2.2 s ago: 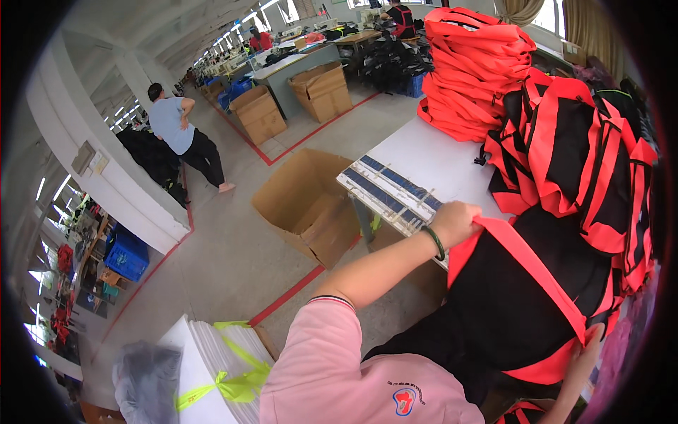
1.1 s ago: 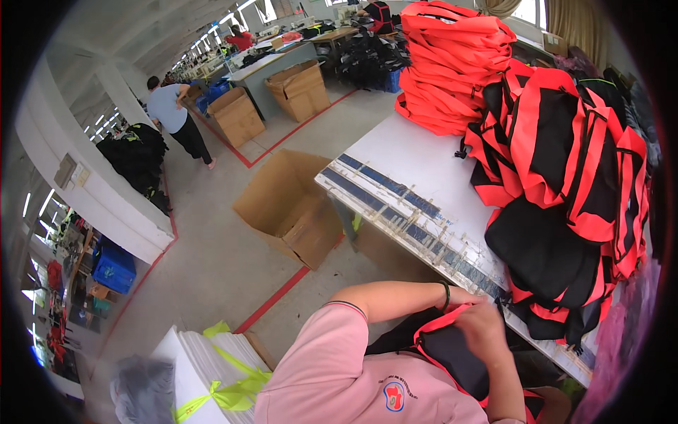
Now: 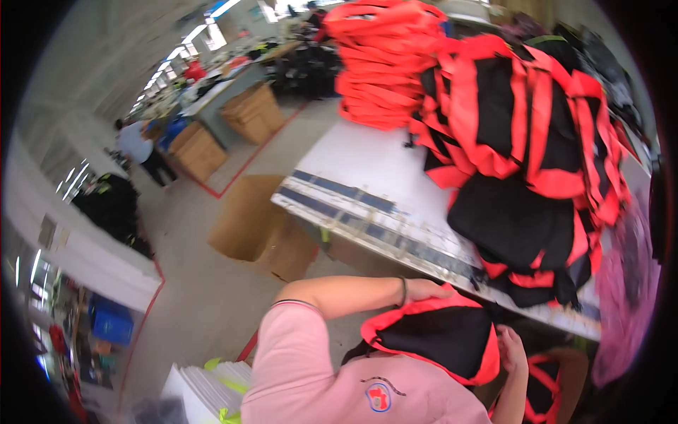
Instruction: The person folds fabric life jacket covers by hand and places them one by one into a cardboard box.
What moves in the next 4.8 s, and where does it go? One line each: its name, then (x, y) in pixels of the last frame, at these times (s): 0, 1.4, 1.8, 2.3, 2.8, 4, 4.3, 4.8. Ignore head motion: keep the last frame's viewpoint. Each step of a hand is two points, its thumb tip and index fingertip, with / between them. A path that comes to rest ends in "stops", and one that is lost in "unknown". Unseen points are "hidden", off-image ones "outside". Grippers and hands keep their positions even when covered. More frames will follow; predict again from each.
black and red life jacket cover: (436, 335) (483, 284) (487, 288) (480, 300) (590, 358) (557, 390) stops
black and red life jacket cover: (511, 223) (511, 223) (511, 223) (511, 223) (511, 223) (509, 228) (516, 280) (466, 316)
left hand: (452, 296)/(454, 304) (416, 217)/(409, 215) (415, 235)/(414, 229) (396, 242)/(399, 240) (456, 273)/(467, 257) (459, 234)/(460, 213) (484, 224)/(484, 172) (443, 286)/(456, 280)
right hand: (506, 330)/(497, 331) (494, 283)/(505, 282) (514, 280)/(521, 272) (513, 302)/(513, 287) (558, 419)/(561, 413) (514, 265)/(526, 260) (531, 251)/(543, 235) (497, 282)/(489, 279)

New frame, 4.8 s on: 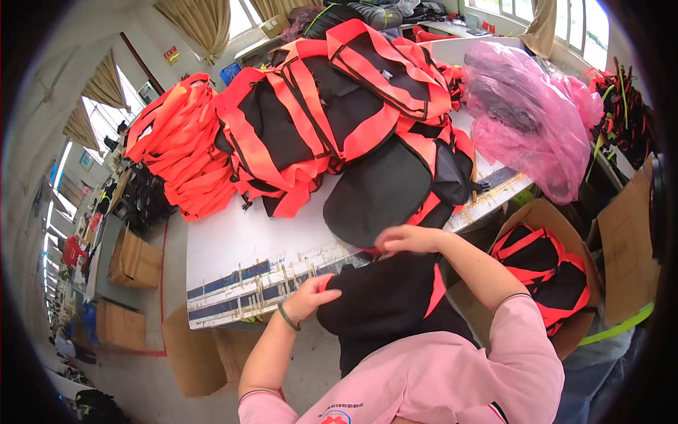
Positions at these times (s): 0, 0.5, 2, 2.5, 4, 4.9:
black and red life jacket cover: (383, 297) (369, 314) (372, 309) (381, 267) hidden (401, 308)
left hand: (340, 296)/(349, 281) (294, 311)/(311, 294) (315, 344)/(321, 333) (338, 344)/(345, 336) (417, 321)/(421, 286) (370, 289)/(376, 283)
right hand: (385, 251)/(380, 253) (420, 294)/(422, 300) (470, 287)/(450, 280) (455, 194)/(454, 187) unknown

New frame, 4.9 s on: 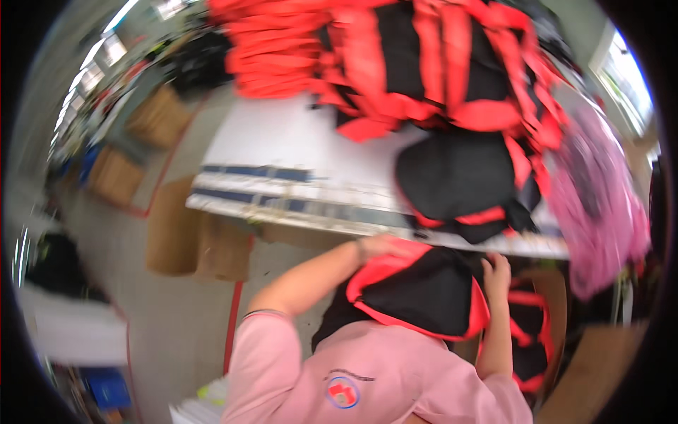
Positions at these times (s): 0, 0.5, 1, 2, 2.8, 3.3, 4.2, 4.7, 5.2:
black and red life jacket cover: (422, 291) (431, 300) (441, 289) (425, 263) (430, 258) (437, 270) (527, 348) (540, 332) (540, 332)
black and red life jacket cover: (458, 175) (458, 175) (458, 175) (458, 175) (458, 175) (458, 175) (458, 175) (471, 173) (444, 216)
left hand: (409, 256)/(416, 254) (392, 279)/(405, 273) (392, 275)/(406, 267) (358, 212)/(346, 213) (368, 212)/(361, 205) (359, 219)/(359, 215) (596, 386)/(572, 420) (546, 388)/(528, 423) (370, 218)/(375, 222)
right hand: (488, 264)/(492, 259) (478, 278)/(463, 285) (486, 283)/(469, 283) (468, 242)/(475, 239) (465, 234)/(467, 223) (480, 248)/(477, 229) (534, 322)/(538, 326) (514, 184)/(527, 182) (477, 270)/(480, 254)

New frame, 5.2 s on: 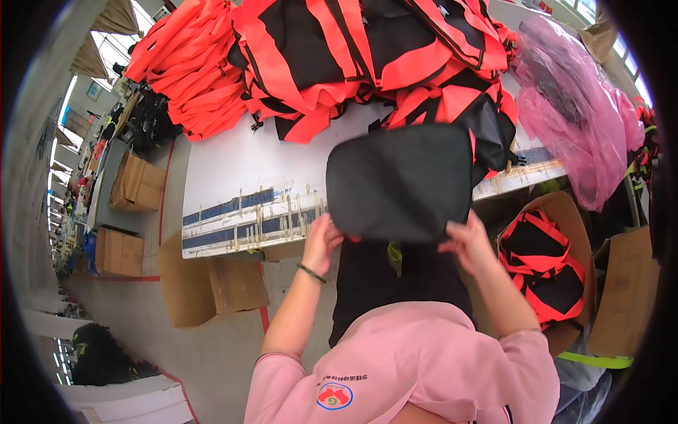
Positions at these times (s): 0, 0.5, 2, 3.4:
black and red life jacket cover: (400, 182) (390, 234) (378, 309) (345, 250)
left hand: (325, 216)/(334, 216) (317, 205)/(348, 210) (333, 327)/(349, 312) (322, 269)/(314, 255)
right hand: (451, 225)/(450, 206) (469, 213)/(462, 208) (467, 241)/(459, 248) (454, 172)/(449, 162)

